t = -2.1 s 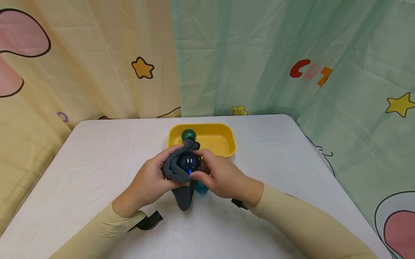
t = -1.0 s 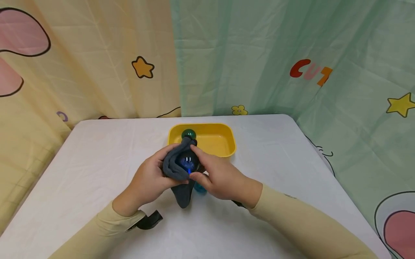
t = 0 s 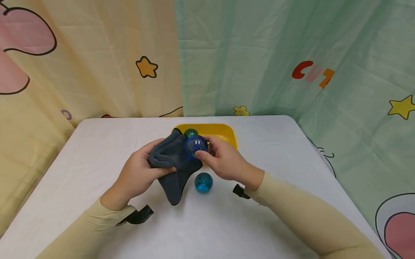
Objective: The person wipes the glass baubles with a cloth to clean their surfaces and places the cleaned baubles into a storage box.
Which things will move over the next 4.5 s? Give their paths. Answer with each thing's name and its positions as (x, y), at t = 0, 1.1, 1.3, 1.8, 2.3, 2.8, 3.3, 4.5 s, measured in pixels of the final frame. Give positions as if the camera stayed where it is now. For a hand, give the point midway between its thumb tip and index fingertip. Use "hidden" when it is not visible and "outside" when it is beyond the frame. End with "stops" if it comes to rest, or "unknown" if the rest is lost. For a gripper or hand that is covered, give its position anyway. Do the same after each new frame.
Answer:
dark gray cloth: (173, 162) (158, 164) (159, 164) (161, 165) (161, 167) (163, 168) (164, 169) (170, 172)
dark blue glass ball: (196, 147) (206, 144) (206, 145) (208, 146) (208, 146) (210, 147) (204, 151) (204, 151)
left hand: (171, 154) (153, 157) (154, 158) (157, 159) (158, 160) (160, 162) (162, 163) (167, 166)
right hand: (195, 148) (205, 146) (205, 146) (206, 147) (206, 148) (206, 142) (197, 159) (203, 186)

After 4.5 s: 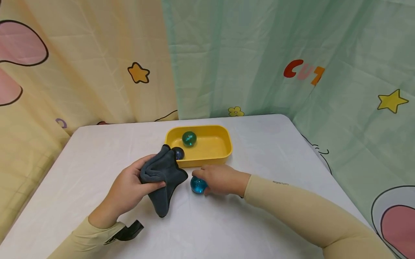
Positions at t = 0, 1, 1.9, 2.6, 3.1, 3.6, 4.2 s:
dark gray cloth: (163, 176) (175, 178) stops
turquoise glass ball: (198, 184) (186, 171) stops
left hand: (160, 169) (175, 171) (176, 167) (178, 168) stops
right hand: (198, 188) (183, 173) (184, 169) stops

